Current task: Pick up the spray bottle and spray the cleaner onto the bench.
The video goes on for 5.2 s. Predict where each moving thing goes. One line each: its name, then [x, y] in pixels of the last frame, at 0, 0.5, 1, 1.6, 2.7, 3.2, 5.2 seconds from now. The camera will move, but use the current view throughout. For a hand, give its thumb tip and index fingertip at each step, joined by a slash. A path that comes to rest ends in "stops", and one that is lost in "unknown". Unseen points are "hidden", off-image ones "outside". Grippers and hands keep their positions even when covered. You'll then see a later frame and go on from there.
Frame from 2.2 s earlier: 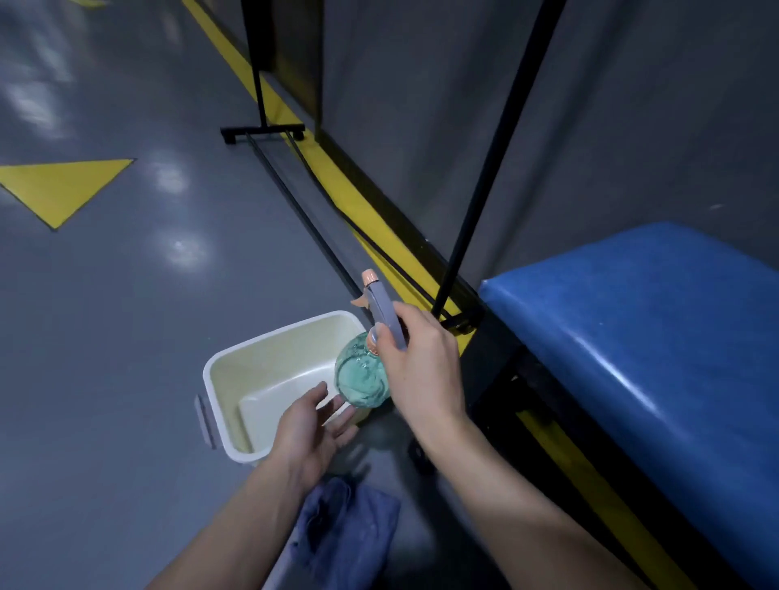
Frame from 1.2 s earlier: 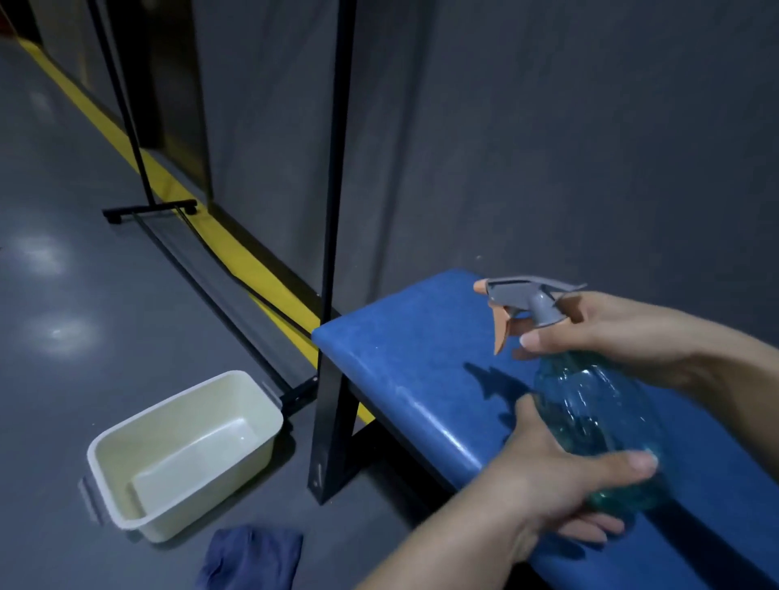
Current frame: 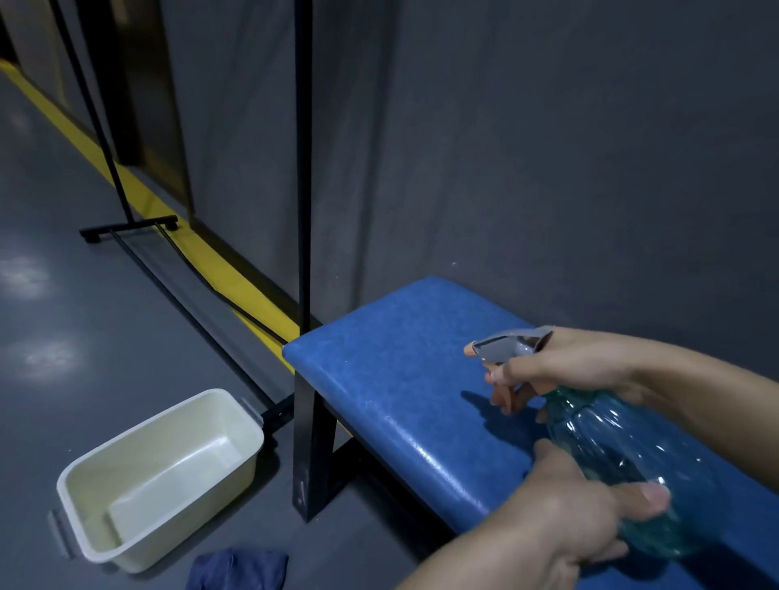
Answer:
teal spray bottle: [609, 438] [644, 445] hidden hidden hidden hidden hidden
left hand: [655, 476]/[587, 424] [672, 502]/[628, 441] unknown
right hand: [487, 377]/[463, 367] [534, 357]/[512, 343] unknown

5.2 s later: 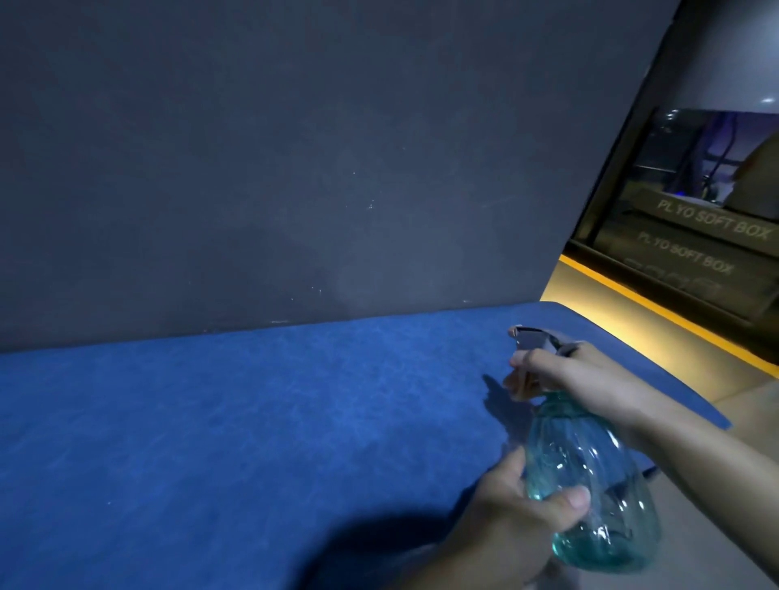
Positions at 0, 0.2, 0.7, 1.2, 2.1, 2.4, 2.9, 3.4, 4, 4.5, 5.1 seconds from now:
teal spray bottle: [577, 453] [564, 436] [571, 418] [623, 441] [611, 383] [649, 418] [651, 465] [529, 378] [118, 296] hidden hidden
left hand: [609, 498]/[598, 465] [592, 493]/[570, 471] [559, 452]/[565, 450] [617, 470]/[620, 476] [620, 403]/[581, 384] [648, 425]/[641, 422] [649, 482]/[624, 462] [490, 382]/[511, 400] [88, 342]/[147, 342] unknown
right hand: [509, 356]/[510, 387] [509, 340]/[506, 370] [531, 324]/[522, 350] [562, 343]/[569, 365] [591, 313]/[592, 323] [640, 346]/[641, 358] [635, 379]/[632, 391] [530, 290]/[529, 298] [53, 184]/[38, 180] unknown

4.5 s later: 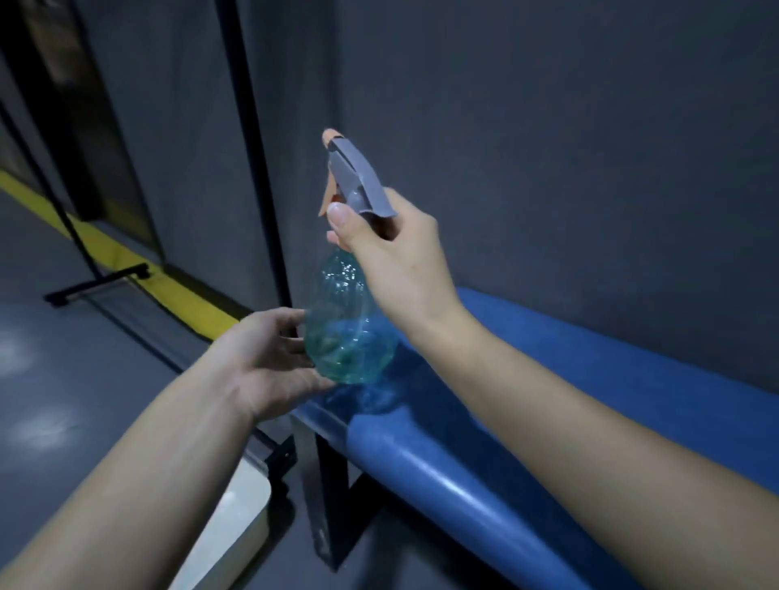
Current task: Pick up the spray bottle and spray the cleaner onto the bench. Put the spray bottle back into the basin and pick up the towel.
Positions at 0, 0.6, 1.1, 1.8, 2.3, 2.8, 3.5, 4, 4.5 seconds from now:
teal spray bottle: [346, 288] [162, 435] [189, 504] [205, 512] [216, 514] [216, 514] [216, 514] [216, 514] hidden
blue towel: hidden outside outside outside outside outside outside outside [129, 544]
left hand: [328, 321]/[356, 326] [155, 444]/[172, 447] [174, 501]/[193, 511] [191, 506]/[212, 514] [180, 508]/[185, 488] outside outside outside [126, 548]/[128, 532]
right hand: [328, 208]/[329, 209] [137, 394]/[144, 394] [183, 478]/[186, 481] [210, 495]/[216, 491] [235, 496]/[226, 477] outside outside outside [152, 518]/[162, 482]

